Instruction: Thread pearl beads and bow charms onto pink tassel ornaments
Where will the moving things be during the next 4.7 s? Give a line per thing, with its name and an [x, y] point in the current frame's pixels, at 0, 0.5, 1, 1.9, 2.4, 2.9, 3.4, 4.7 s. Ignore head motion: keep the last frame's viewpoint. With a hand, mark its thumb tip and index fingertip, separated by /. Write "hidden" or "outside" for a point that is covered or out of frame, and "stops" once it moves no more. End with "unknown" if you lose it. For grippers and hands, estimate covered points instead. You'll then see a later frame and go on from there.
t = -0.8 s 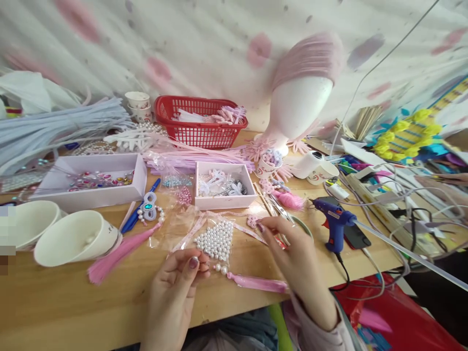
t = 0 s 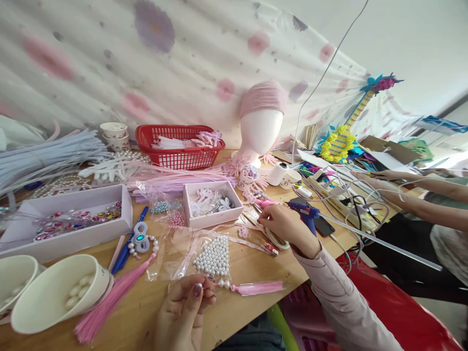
white pearl bead: [199, 286] [197, 286] [197, 286] [196, 283] [189, 283] [177, 277] [177, 274] [179, 274]
thin threading pin: hidden hidden hidden hidden [209, 282] [202, 275] [196, 271] [197, 272]
left hand: [204, 283]/[198, 281] [202, 285]/[195, 282] [202, 284]/[195, 280] [202, 280]/[195, 280] [194, 280]/[190, 277] [173, 269]/[177, 271] [171, 280]/[178, 264] [172, 277]/[180, 265]
right hand: [260, 218]/[262, 223] [266, 220]/[263, 222] [253, 219]/[255, 216] [276, 223]/[273, 225] [231, 277]/[225, 286] [228, 278]/[223, 285] [224, 276]/[219, 283] [224, 276]/[217, 285]

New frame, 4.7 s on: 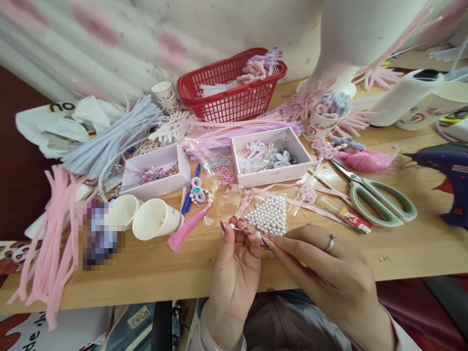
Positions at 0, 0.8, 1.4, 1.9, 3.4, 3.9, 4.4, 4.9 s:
pink tassel with pearls: [327, 267] [327, 267] [327, 267] [327, 267] [273, 235] [287, 240] [272, 235] [338, 213]
white pearl bead: [231, 226] [234, 227] [233, 226] [267, 236] [258, 235] [262, 236] [246, 238] [310, 153]
thin threading pin: [247, 231] [247, 231] [301, 220] hidden hidden hidden hidden hidden
left hand: [227, 227]/[231, 220] [230, 218]/[233, 220] [233, 226]/[231, 218] [266, 232]/[273, 230] [250, 226]/[253, 226] [219, 220]/[222, 228] [204, 226]/[204, 232] unknown
right hand: [279, 243]/[270, 249] [277, 242]/[266, 249] [314, 229]/[301, 225] [366, 194]/[359, 175] [286, 237]/[276, 237] [275, 240]/[260, 238] [265, 234]/[263, 235] [287, 209]/[301, 194]

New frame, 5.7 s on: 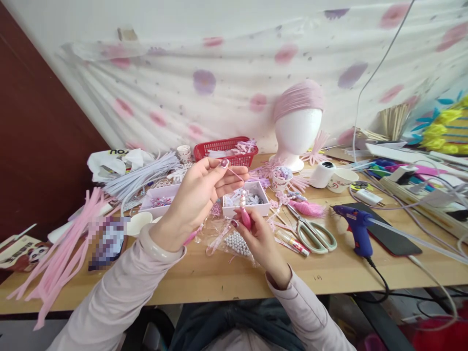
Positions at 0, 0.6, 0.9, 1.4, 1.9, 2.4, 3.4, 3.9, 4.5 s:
pink tassel with pearls: [246, 216] [240, 214] [247, 216] [261, 224] [252, 217] [260, 227] [233, 191] [231, 195] [224, 240]
white pearl bead: [243, 193] [235, 191] [243, 188] [259, 197] [251, 191] [253, 204] [216, 157] [226, 181] hidden
left hand: [227, 165]/[225, 166] [221, 165]/[220, 164] [227, 155]/[227, 157] [262, 144]/[257, 152] [271, 137]/[264, 131] [263, 149]/[262, 154] [213, 100]/[208, 103] [221, 139]/[219, 140] [216, 214]/[213, 224]
right hand: [236, 221]/[235, 213] [244, 230]/[240, 237] [244, 232]/[244, 235] [249, 225]/[247, 229] [234, 225]/[240, 213] [237, 222]/[241, 208] [255, 227]/[257, 223] [232, 208]/[233, 185] [234, 241]/[227, 242]

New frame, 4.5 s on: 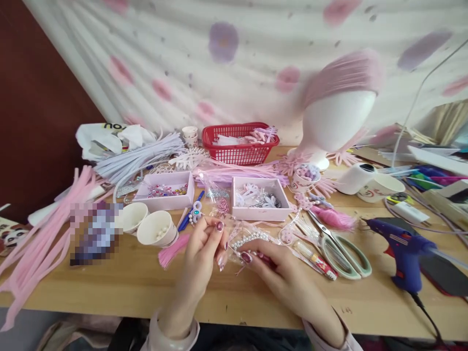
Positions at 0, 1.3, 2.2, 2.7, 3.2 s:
pink tassel with pearls: [234, 253] [252, 250] [268, 280] [284, 263] [283, 264]
left hand: [227, 220]/[222, 231] [243, 250]/[244, 264] [243, 252]/[230, 273] unknown
right hand: [247, 255]/[237, 253] [255, 253]/[247, 246] [261, 242]/[264, 259] [306, 228]/[305, 236] [298, 233]/[296, 243]

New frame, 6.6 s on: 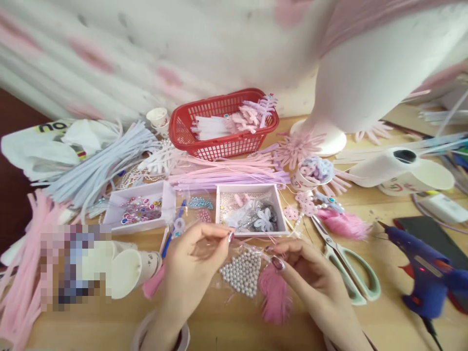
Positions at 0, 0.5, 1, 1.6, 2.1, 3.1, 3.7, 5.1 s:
pink tassel with pearls: [274, 292] [245, 318] [222, 274] [229, 283] [232, 284] [231, 283] [233, 285] [236, 286]
small silver spacer bead: [232, 231] [197, 255] [199, 248] [201, 256] [203, 259] [203, 260] [206, 261] [208, 263]
left hand: [222, 235]/[225, 237] [195, 254]/[202, 258] [197, 248]/[204, 249] [196, 255]/[201, 251] [200, 260]/[202, 255] [201, 259]/[201, 255] [203, 261]/[203, 257] [205, 263]/[206, 260]
right hand: [275, 254]/[273, 252] [221, 264]/[222, 267] [210, 265]/[201, 265] [210, 270]/[196, 274] [210, 271]/[198, 275] [212, 271]/[197, 268] [215, 269]/[200, 263] [218, 273]/[203, 273]

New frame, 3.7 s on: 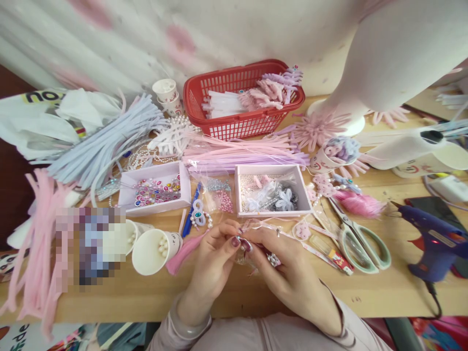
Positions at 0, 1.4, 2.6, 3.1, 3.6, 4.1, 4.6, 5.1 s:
pink tassel with pearls: [272, 259] [278, 260] [273, 275] [287, 268] [286, 287] [292, 286] [347, 285] [323, 298]
left hand: [240, 238]/[235, 235] [239, 241]/[240, 238] [198, 269]/[205, 275] [210, 259]/[217, 268] [236, 247]/[247, 244] [281, 269]/[289, 254] [254, 280]/[269, 277] [226, 256]/[225, 230]
right hand: [249, 246]/[236, 241] [255, 249]/[245, 249] [257, 270]/[252, 274] [273, 267]/[264, 265] [279, 251]/[278, 257] [331, 213]/[340, 223] outside [282, 268]/[282, 271]

